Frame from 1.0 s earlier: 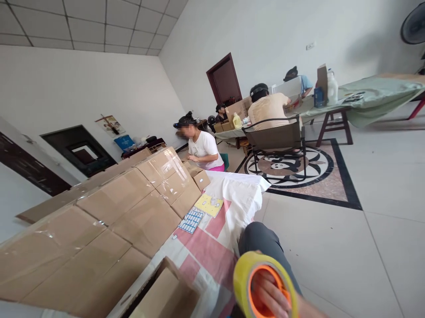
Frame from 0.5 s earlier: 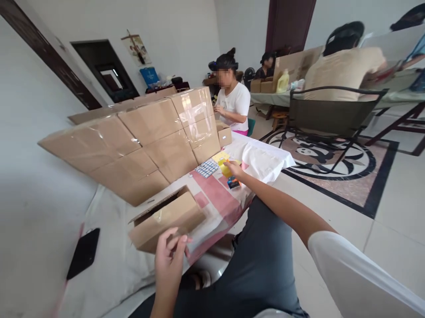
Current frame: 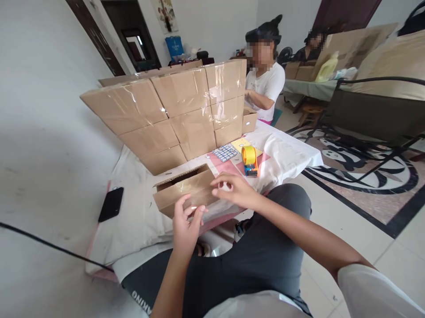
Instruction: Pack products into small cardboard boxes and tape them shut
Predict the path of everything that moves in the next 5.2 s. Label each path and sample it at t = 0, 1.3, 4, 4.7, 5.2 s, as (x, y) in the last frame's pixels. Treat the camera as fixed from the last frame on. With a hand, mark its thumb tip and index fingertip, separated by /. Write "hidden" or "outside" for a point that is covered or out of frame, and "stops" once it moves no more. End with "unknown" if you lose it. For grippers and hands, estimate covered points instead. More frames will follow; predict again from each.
strip of clear tape: (203, 196) (189, 182) (191, 178) stops
left hand: (202, 205)/(192, 196) (181, 203)/(185, 190) unknown
right hand: (215, 190)/(214, 187) (195, 160)/(194, 149) (225, 154)/(223, 153) unknown

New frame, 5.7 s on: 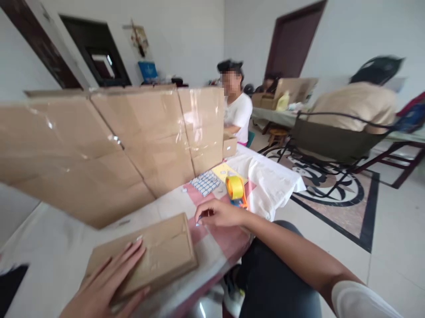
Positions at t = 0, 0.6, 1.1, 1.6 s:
small cardboard box: (143, 258) (147, 253) (151, 252) (151, 250)
small blue-edged label sticker: (197, 223) (192, 240) (193, 238) (189, 238)
left hand: (143, 290)/(143, 250) (148, 283)/(143, 248) stops
right hand: (197, 225)/(196, 225) (192, 241)/(192, 240) (190, 242)/(192, 237) (195, 245)/(185, 236)

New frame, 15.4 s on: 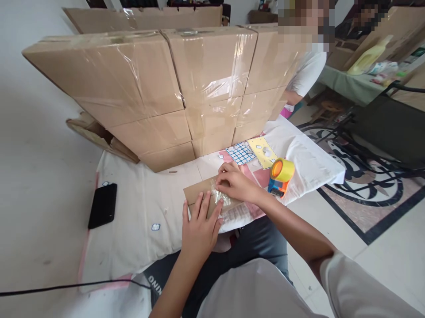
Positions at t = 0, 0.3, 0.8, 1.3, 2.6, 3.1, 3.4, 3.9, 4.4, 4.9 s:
small cardboard box: (211, 200) (215, 196) (217, 194) (215, 192) (221, 191) stops
left hand: (218, 217)/(223, 200) (217, 217)/(223, 201) (226, 208)/(228, 187) (225, 207)/(228, 187) (246, 200)/(251, 177) (364, 187)/(364, 192) (372, 171)/(365, 177) (247, 141)/(243, 145) (226, 159)/(222, 158) (227, 158)/(224, 156)
right hand: (217, 186)/(218, 188) (223, 176)/(228, 164) (273, 146)/(268, 146) (263, 148)/(259, 149) (252, 152)/(251, 154) unknown

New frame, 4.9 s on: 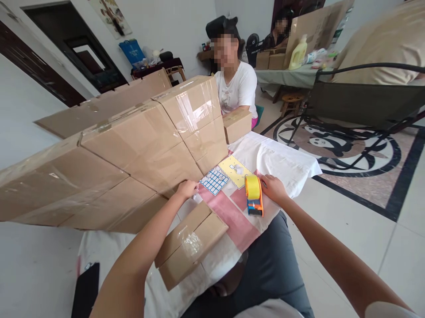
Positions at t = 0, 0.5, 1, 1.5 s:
left hand: (201, 190)/(199, 188) (219, 181)/(216, 178) (232, 186)/(229, 184) (226, 179)/(222, 177)
right hand: (260, 182)/(260, 182) (261, 181)/(261, 183) (261, 181)/(261, 182) (274, 178)/(268, 179)

